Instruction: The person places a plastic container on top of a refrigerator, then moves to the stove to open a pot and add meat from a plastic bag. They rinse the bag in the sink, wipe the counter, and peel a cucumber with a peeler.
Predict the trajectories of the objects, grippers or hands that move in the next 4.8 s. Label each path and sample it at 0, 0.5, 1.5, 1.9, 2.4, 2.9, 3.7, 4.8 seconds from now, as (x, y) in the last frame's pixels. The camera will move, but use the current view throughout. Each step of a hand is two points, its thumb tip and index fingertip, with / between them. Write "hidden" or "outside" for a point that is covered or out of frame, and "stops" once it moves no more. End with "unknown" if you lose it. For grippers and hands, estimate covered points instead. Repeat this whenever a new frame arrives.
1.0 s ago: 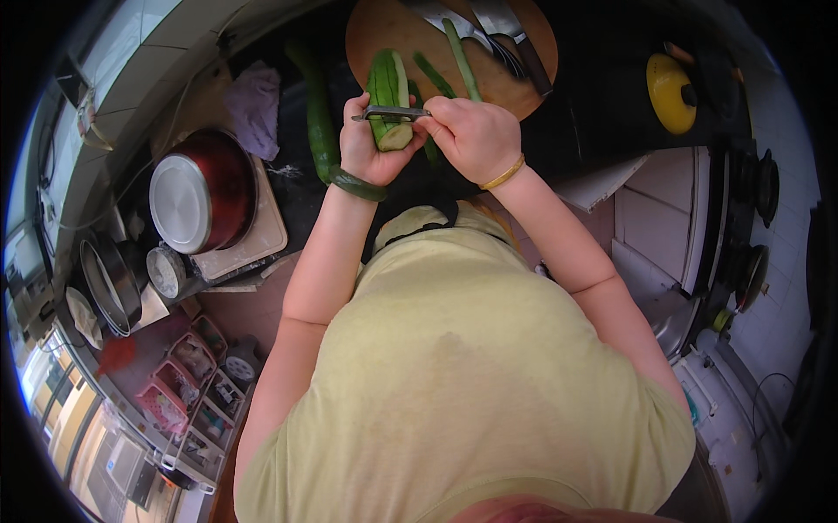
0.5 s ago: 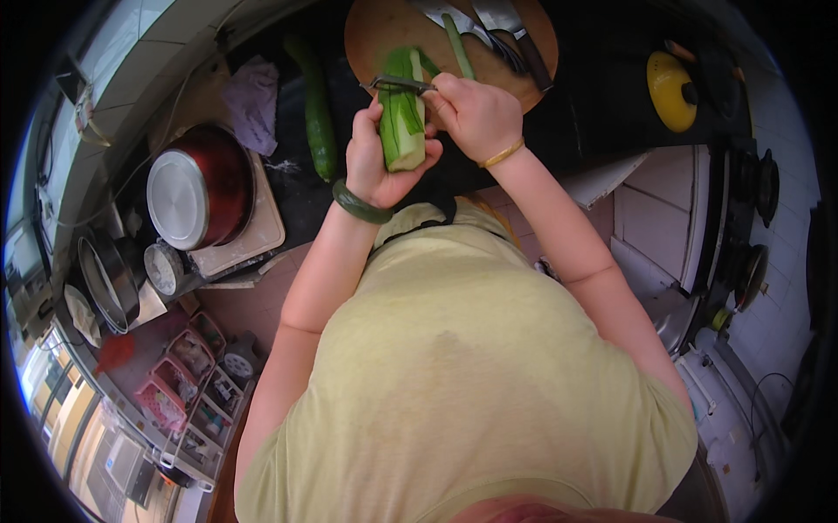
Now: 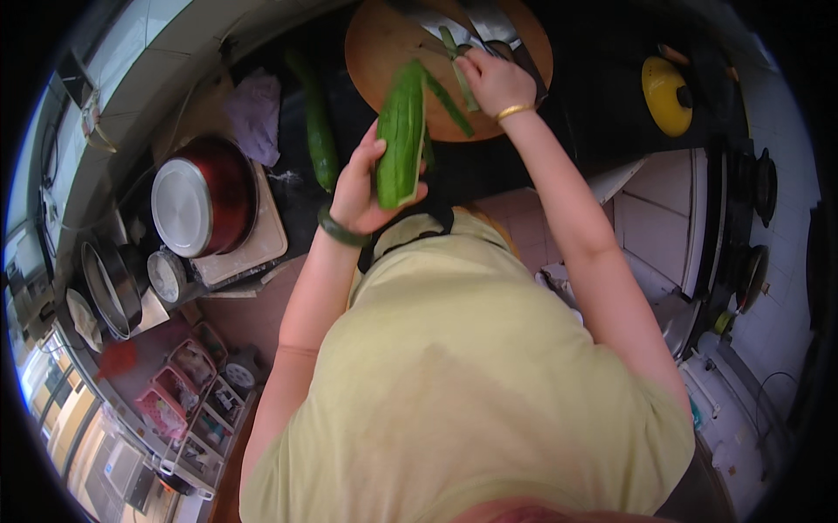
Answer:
partly peeled cucumber: (402, 133) (391, 125) (406, 131) (398, 133) (392, 124) (388, 129) (385, 113) (400, 120)
metal vegetable peeler: (458, 50) (422, 60) (410, 95) (463, 58) (403, 87) (409, 70) (399, 128) (408, 84)
left hand: (381, 145)/(400, 116) (366, 127)/(410, 115) (383, 120)/(424, 118) (371, 126)/(414, 117) (372, 125)/(415, 116) (365, 130)/(410, 120) (367, 100)/(401, 97) (381, 101)/(424, 102)
right hand: (456, 61)/(467, 67) (422, 91)/(431, 80) (432, 101)/(442, 100) (460, 64)/(465, 67) (424, 99)/(436, 99) (430, 73)/(445, 75) (427, 137)/(438, 134) (429, 102)/(445, 105)

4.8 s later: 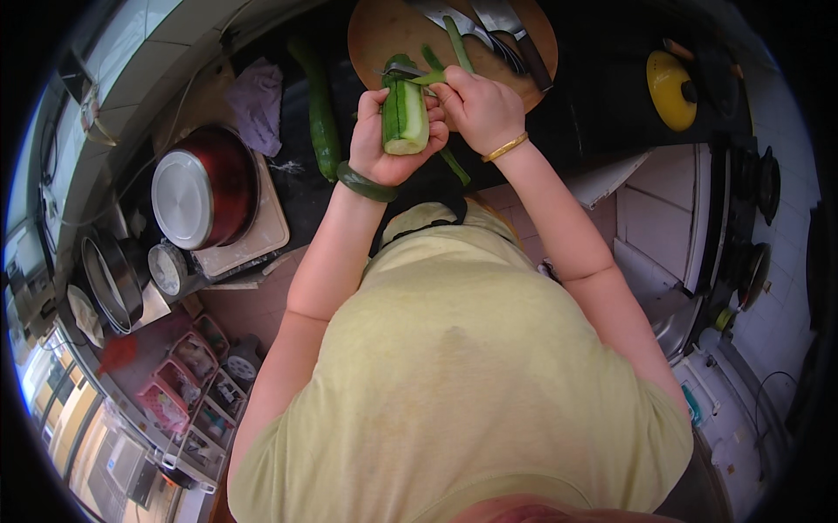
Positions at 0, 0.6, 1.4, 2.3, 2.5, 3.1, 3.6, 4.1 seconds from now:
partly peeled cucumber: (403, 107) (396, 110) (414, 123) (408, 91) (407, 90) (412, 109) (400, 98) (427, 124)
metal vegetable peeler: (411, 72) (430, 63) (449, 54) (412, 118) (411, 117) (437, 76) (408, 115) hidden
left hand: (385, 89)/(427, 89) (375, 104)/(427, 95) (384, 114)/(437, 119) (376, 62)/(427, 82) (377, 63)/(427, 82) (393, 81)/(431, 86) (370, 76)/(416, 80) (401, 96)/(449, 107)
right hand: (433, 90)/(449, 93) (481, 61)/(493, 67) (460, 63)/(474, 68) (433, 128)/(444, 122) (431, 127)/(444, 121) (448, 91)/(462, 99) (427, 124)/(442, 123) (448, 71)/(465, 78)

